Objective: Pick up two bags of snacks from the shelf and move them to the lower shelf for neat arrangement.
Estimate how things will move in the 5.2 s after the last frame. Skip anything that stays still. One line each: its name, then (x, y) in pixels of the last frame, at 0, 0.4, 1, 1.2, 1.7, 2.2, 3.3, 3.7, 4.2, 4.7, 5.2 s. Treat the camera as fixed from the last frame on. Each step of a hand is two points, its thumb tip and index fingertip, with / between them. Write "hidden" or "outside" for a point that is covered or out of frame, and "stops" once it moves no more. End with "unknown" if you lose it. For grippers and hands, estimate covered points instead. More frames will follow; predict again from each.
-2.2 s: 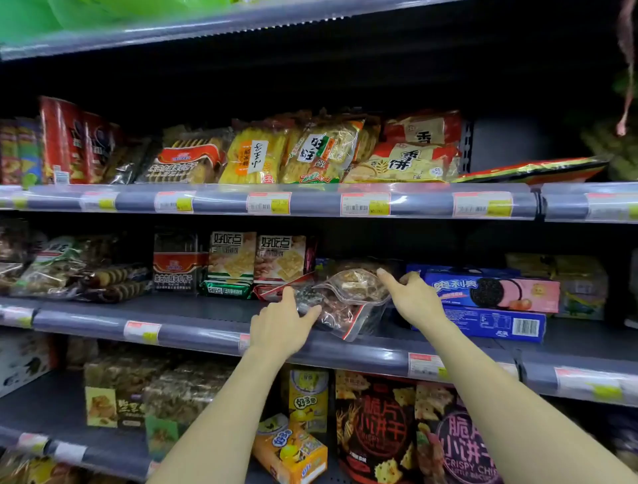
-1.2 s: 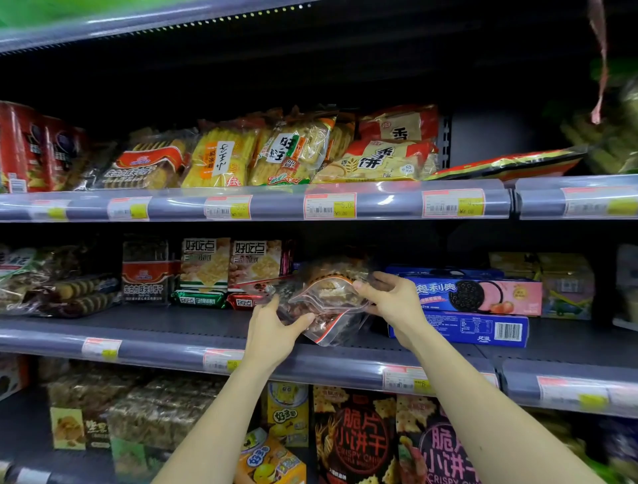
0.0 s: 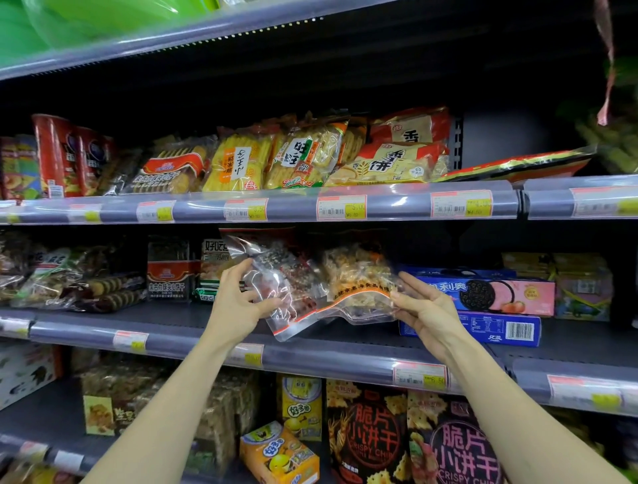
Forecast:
clear bag of dark red snacks: (281, 282) (258, 304) (252, 332) (250, 333) (220, 347) (31, 394) outside outside outside outside (18, 377)
clear bag of peanut crisps with orange label: (357, 279) (343, 290) (331, 311) (325, 312) (295, 317) (154, 354) outside outside (18, 401) (51, 391) (74, 385)
left hand: (284, 298)/(255, 257) (249, 325)/(229, 273) (250, 361)/(230, 306) (257, 360)/(227, 305) (230, 374)/(198, 316) (35, 429)/(7, 356) outside outside outside outside (8, 393)/(17, 355)
right hand: (390, 295)/(396, 272) (385, 311)/(387, 281) (369, 340)/(370, 307) (360, 335)/(366, 308) (338, 338)/(337, 315) (201, 387)/(204, 365) (33, 430)/(40, 408) outside/(0, 428) (15, 429)/(42, 410) (53, 409)/(70, 395) (72, 404)/(86, 393)

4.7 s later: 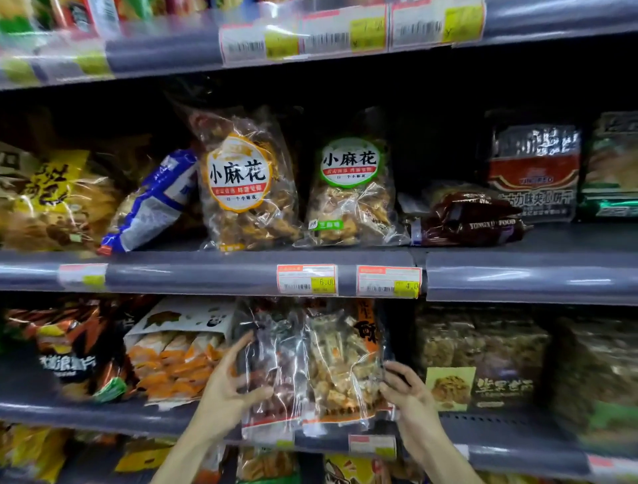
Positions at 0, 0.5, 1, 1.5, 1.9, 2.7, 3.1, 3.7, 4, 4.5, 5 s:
clear bag of dark red snacks: (273, 369) (284, 351) (285, 341) (287, 336) (289, 336) (289, 336) (294, 334) (296, 330) stops
clear bag of peanut crisps with orange label: (344, 364) (351, 352) (346, 344) (350, 338) (350, 339) (343, 341) (349, 337) (352, 332) (353, 332) (356, 333) (358, 336)
left hand: (279, 398)/(258, 330) (276, 373)/(264, 320) (279, 360)/(265, 311) (277, 353)/(262, 306) (280, 356)/(271, 311) (295, 375)/(274, 314) (293, 368)/(273, 310) (289, 358)/(273, 306) (290, 359)/(273, 309) (293, 361)/(272, 316) (297, 364)/(272, 320)
right hand: (377, 390)/(381, 368) (375, 377)/(383, 360) (377, 369)/(382, 352) (380, 362)/(384, 346) (371, 358)/(385, 340) (331, 373)/(367, 329) (340, 364)/(373, 323) (348, 352)/(381, 316) (349, 355)/(381, 318) (352, 362)/(383, 326) (349, 361)/(384, 328)

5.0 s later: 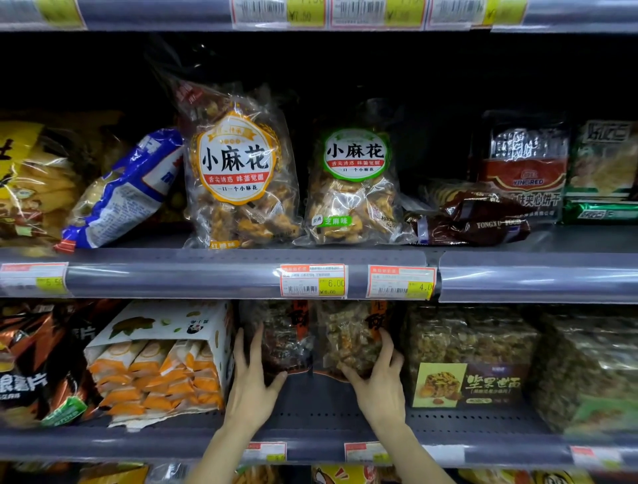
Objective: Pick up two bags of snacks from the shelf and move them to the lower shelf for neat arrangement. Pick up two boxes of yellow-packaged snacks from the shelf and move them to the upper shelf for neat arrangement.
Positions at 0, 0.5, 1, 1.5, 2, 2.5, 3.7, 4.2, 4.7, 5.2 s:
left hand: (286, 370)/(259, 324) (283, 365)/(281, 345) (435, 394)/(432, 377) outside outside outside outside outside outside outside
right hand: (343, 365)/(378, 329) (365, 373)/(374, 357) (474, 411)/(472, 398) outside outside outside outside outside outside outside

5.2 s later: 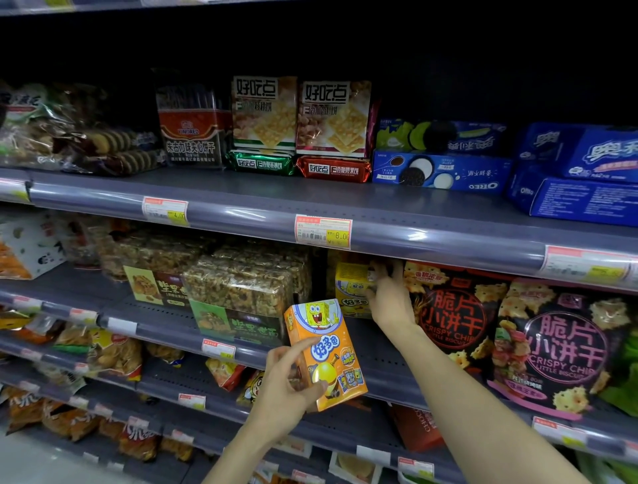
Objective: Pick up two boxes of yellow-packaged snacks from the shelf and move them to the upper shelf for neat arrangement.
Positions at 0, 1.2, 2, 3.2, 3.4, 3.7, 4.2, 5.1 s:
orange SpongeBob snack box: (325, 353) (338, 358) (537, 439) outside outside outside outside hidden
yellow SpongeBob snack box: (355, 289) (405, 333) (621, 461) outside outside outside outside hidden
left hand: (326, 382)/(319, 338) (330, 392)/(332, 347) (513, 480)/(534, 421) outside outside outside outside unknown
right hand: (369, 288)/(375, 267) (413, 316)/(430, 292) outside outside outside outside unknown

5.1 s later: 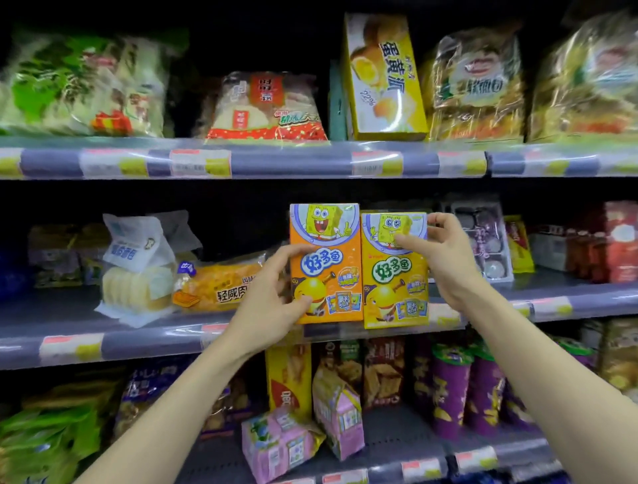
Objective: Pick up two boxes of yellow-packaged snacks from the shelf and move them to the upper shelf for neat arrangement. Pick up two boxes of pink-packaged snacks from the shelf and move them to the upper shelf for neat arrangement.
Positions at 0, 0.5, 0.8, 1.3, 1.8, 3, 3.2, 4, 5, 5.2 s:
orange SpongeBob snack box: (326, 262) (333, 245) (332, 252) stops
yellow SpongeBob snack box: (395, 269) (388, 251) (384, 252) (376, 251) (373, 249) (376, 248) stops
left hand: (313, 297)/(318, 253) (323, 276)/(328, 238) (324, 279)/(328, 240) (326, 275)/(323, 243) (334, 269)/(324, 243) (336, 277)/(323, 246) (335, 283)/(325, 258) (296, 416)/(284, 391) (292, 446)/(263, 422) (291, 456)/(261, 426)
right hand: (394, 240)/(415, 223) (389, 228)/(409, 209) (385, 231)/(399, 209) (374, 243)/(390, 211) (372, 248)/(389, 209) (376, 256)/(406, 223) (383, 258)/(403, 231) (351, 405)/(358, 378) (333, 421)/(351, 379) (332, 424)/(348, 382)

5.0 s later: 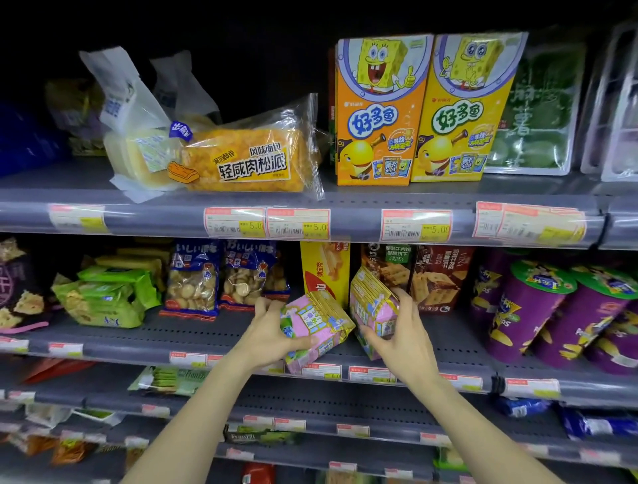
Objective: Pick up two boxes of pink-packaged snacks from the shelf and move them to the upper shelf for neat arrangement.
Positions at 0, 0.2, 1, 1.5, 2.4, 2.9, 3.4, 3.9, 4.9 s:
pink house-shaped snack carton: (315, 327) (312, 331) (259, 351) (143, 384) outside outside outside outside outside
pink house-shaped snack carton: (374, 309) (371, 314) (340, 332) (244, 350) outside outside (53, 134) (74, 139) (89, 139)
left hand: (316, 341)/(291, 312) (313, 350)/(287, 316) (258, 367)/(245, 340) (153, 393)/(148, 368) outside outside outside outside outside
right hand: (363, 326)/(390, 288) (361, 330)/(386, 291) (349, 345)/(362, 295) (254, 365)/(260, 304) outside outside (38, 133)/(8, 104) (41, 144)/(46, 105) (60, 142)/(72, 107)

